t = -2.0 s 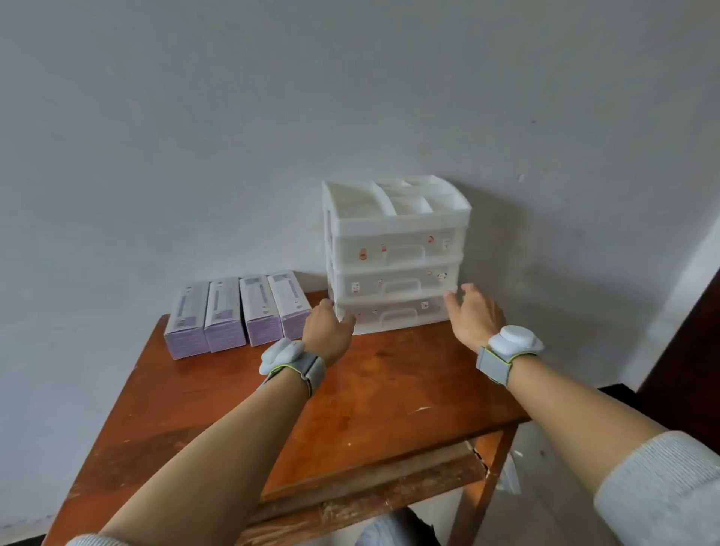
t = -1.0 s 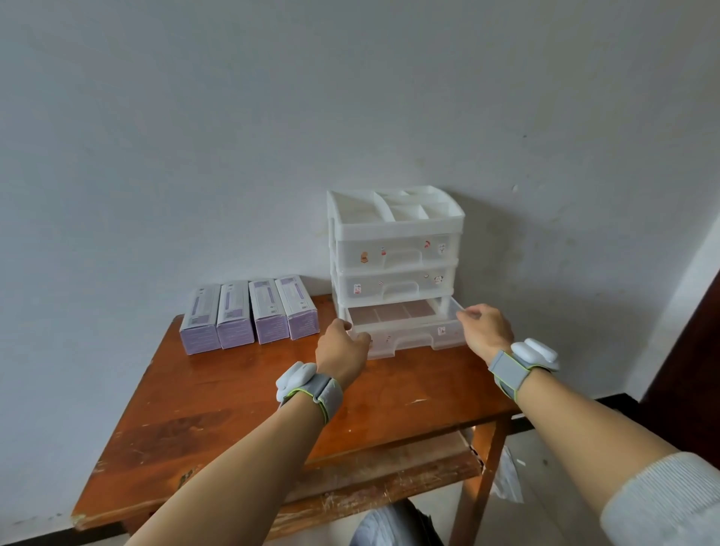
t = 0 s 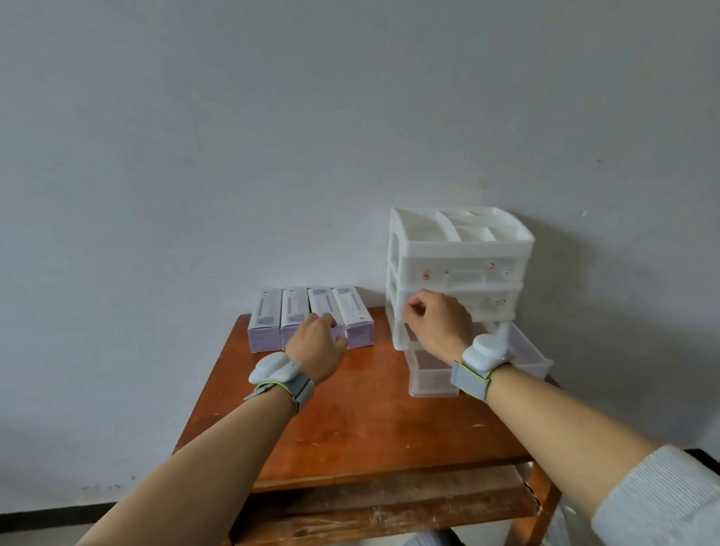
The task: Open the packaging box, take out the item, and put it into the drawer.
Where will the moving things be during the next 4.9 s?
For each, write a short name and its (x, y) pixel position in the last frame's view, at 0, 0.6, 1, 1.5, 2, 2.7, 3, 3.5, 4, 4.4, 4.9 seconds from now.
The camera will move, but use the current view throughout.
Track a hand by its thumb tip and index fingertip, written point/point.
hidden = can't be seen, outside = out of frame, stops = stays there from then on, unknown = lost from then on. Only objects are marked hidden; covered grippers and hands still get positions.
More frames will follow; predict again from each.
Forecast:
purple and white carton: (353, 315) (351, 315) (353, 317) (357, 345) (354, 386) (297, 376) stops
left hand: (342, 332)/(332, 322) (330, 332)/(333, 306) (338, 338)/(346, 312) (333, 358)/(350, 340) (321, 377)/(342, 373) (257, 354)/(253, 349) stops
right hand: (409, 307)/(410, 313) (356, 327)/(350, 309) (357, 332)/(352, 315) (359, 364)/(358, 338) (365, 409)/(354, 376) (343, 373)/(322, 356) (350, 366)/(335, 348) (341, 365)/(339, 351) (348, 364)/(341, 355) (344, 357)/(338, 353) (342, 354)/(343, 359)

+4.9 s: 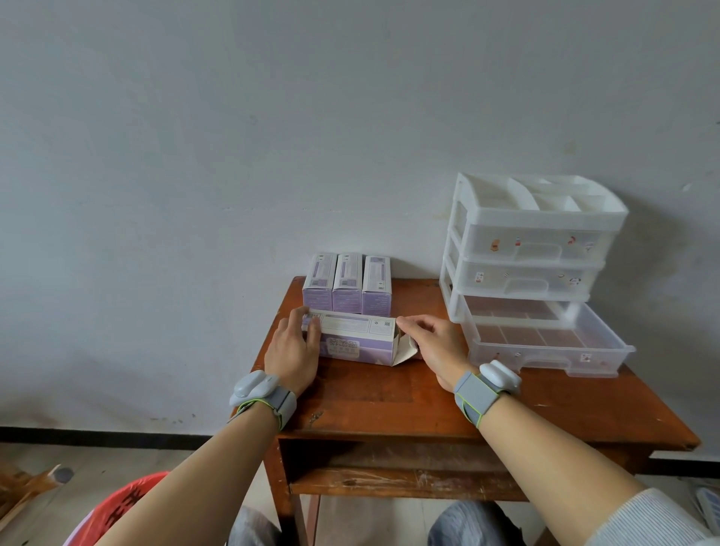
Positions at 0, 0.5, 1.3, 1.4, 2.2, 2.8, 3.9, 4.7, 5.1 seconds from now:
purple and white carton: (351, 338) (351, 338) (350, 338) (351, 338) (351, 338) (351, 339) (352, 316) (349, 324) (345, 334)
left hand: (315, 316)/(307, 308) (315, 316)/(307, 308) (313, 316)/(305, 307) (314, 317)/(306, 307) (315, 318)/(306, 307) (317, 316)/(307, 306) (312, 280)/(314, 289) (310, 291)/(310, 313) (307, 300)/(306, 320)
right hand: (399, 320)/(399, 325) (422, 342)/(416, 341) (440, 354)/(432, 353) (428, 337)/(424, 334) (399, 318)/(405, 325) (403, 343)/(402, 347) (390, 321)/(382, 324) (382, 342)/(377, 314) (383, 348)/(372, 320)

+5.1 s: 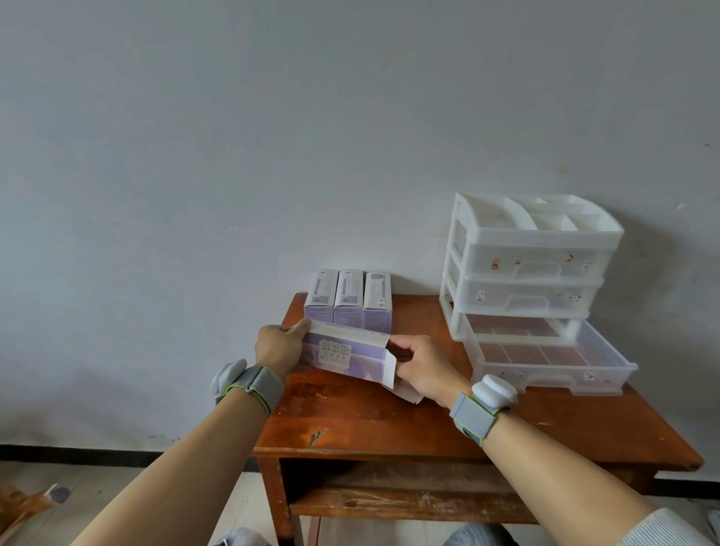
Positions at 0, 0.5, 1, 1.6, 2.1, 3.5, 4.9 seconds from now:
purple and white carton: (345, 351) (347, 348) (317, 349) (316, 352) (321, 351) (307, 351) (307, 351)
white wrapped packet: hidden hidden (382, 359) (378, 366) (394, 357) (450, 329) (569, 312)
left hand: (308, 318)/(308, 338) (307, 316)/(308, 335) (275, 324)/(279, 340) (271, 328)/(273, 340) (308, 320)/(306, 305) (414, 335)/(419, 322) (516, 315)/(525, 300)
right hand: (384, 365)/(373, 338) (379, 349)/(376, 337) (404, 358)/(391, 349) (365, 371)/(377, 350) (397, 359)/(407, 343) (469, 343)/(460, 319) (565, 307)/(559, 319)

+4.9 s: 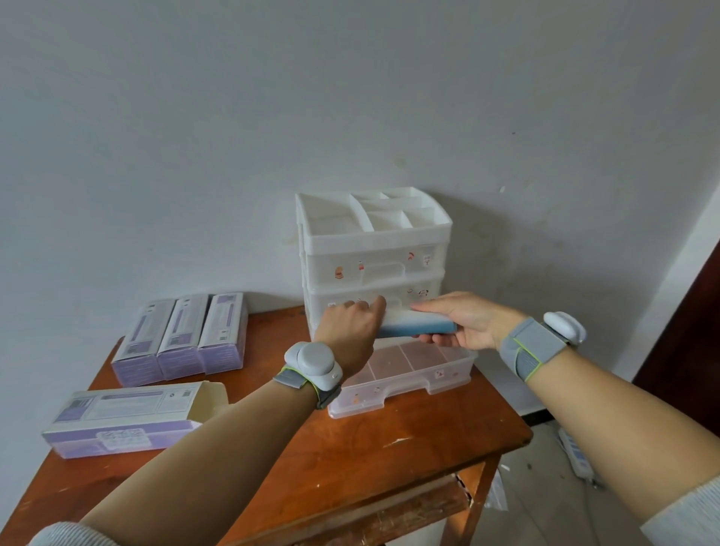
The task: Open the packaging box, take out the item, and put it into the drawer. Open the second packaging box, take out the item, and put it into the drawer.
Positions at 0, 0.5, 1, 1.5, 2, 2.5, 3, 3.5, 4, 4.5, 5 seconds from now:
purple and white carton: (129, 420) (129, 420) (129, 420) (129, 420) (118, 417) (96, 441) (57, 442) stops
purple and white carton: (224, 332) (224, 332) (224, 332) (224, 332) (224, 332) (224, 332) (220, 328) (226, 350) (245, 405) (245, 416) (245, 417)
white wrapped packet: (405, 321) (397, 353) (400, 371) (387, 373) stops
left hand: (367, 324)/(374, 307) (394, 357)/(389, 331) (392, 397)/(386, 359) (355, 328)/(350, 316) (227, 394)/(212, 373) (144, 408)/(138, 427) (128, 402)/(147, 399) (147, 391)/(169, 384) (200, 377)/(201, 358) (204, 383)/(201, 384) (205, 384)/(200, 380)
right hand: (409, 309)/(409, 320) (407, 346)/(398, 329) (408, 358)/(402, 355) (400, 324)/(395, 319) (284, 345)/(280, 339) (229, 357)/(231, 347) (182, 358)/(205, 327) (213, 375)/(227, 347) (259, 434)/(254, 391) (292, 407)/(290, 386) (286, 403)/(289, 394)

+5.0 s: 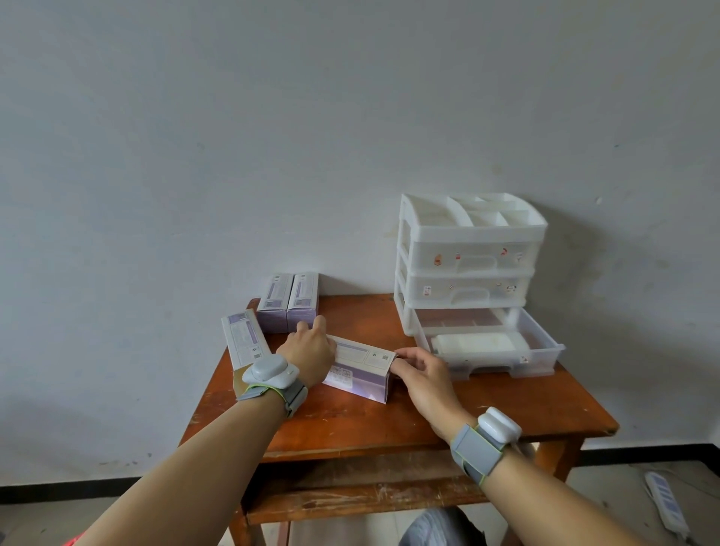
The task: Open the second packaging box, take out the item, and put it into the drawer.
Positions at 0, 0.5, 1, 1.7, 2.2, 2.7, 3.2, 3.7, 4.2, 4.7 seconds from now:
left hand: (327, 334)/(321, 332) (327, 334)/(322, 333) (327, 333)/(322, 333) (322, 330)/(315, 327) (351, 336)/(345, 340) (347, 339)/(344, 342) (348, 338)/(345, 340) (349, 338)/(346, 339) (335, 327)/(325, 323) (317, 327)/(308, 331)
right hand: (391, 356)/(392, 352) (401, 363)/(396, 354) (401, 370)/(397, 355) (414, 405)/(423, 383) (388, 372)/(395, 351) (401, 355)/(404, 362) (390, 360)/(390, 366) (376, 393)/(373, 395) (383, 369)/(383, 358) (376, 360)/(376, 350)

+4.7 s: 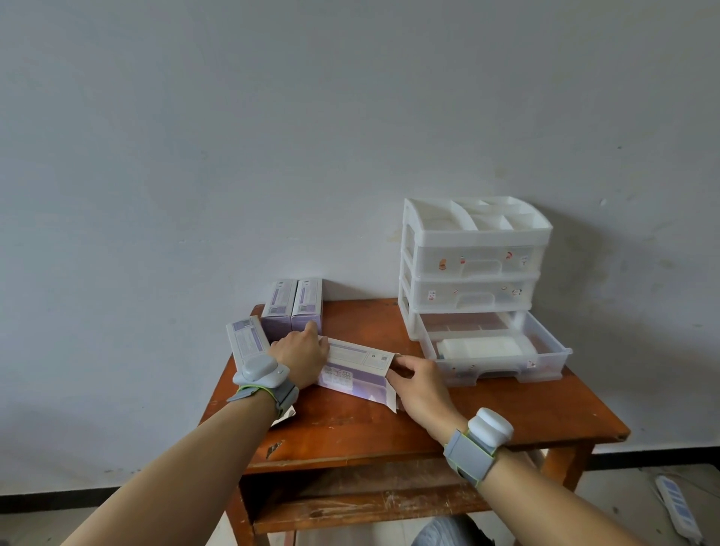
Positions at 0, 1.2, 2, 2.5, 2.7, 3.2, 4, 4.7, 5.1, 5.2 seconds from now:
purple and white carton: (350, 369) (356, 334) (365, 316) (347, 311) (339, 312) (307, 312) (341, 369) stops
white wrapped packet: hidden hidden hidden (389, 360) (392, 355) (385, 338) (407, 325) (390, 337) (385, 350) (381, 349)
left hand: (322, 334)/(313, 337) (338, 291)/(326, 294) (347, 262)/(338, 262) (325, 266)/(315, 266) (315, 269)/(306, 271) (277, 274)/(269, 283) (353, 318)/(343, 285) (379, 360)/(376, 337) (392, 368)/(398, 359) (390, 372)/(399, 363)
right hand: (382, 366)/(381, 355) (388, 360)/(384, 346) (389, 349)/(389, 347) (388, 347)/(381, 344) (390, 346)/(387, 345) (399, 345)/(407, 345) (441, 322)/(448, 323) (409, 317)/(413, 305) (399, 294)/(398, 308) (395, 295)/(395, 309)

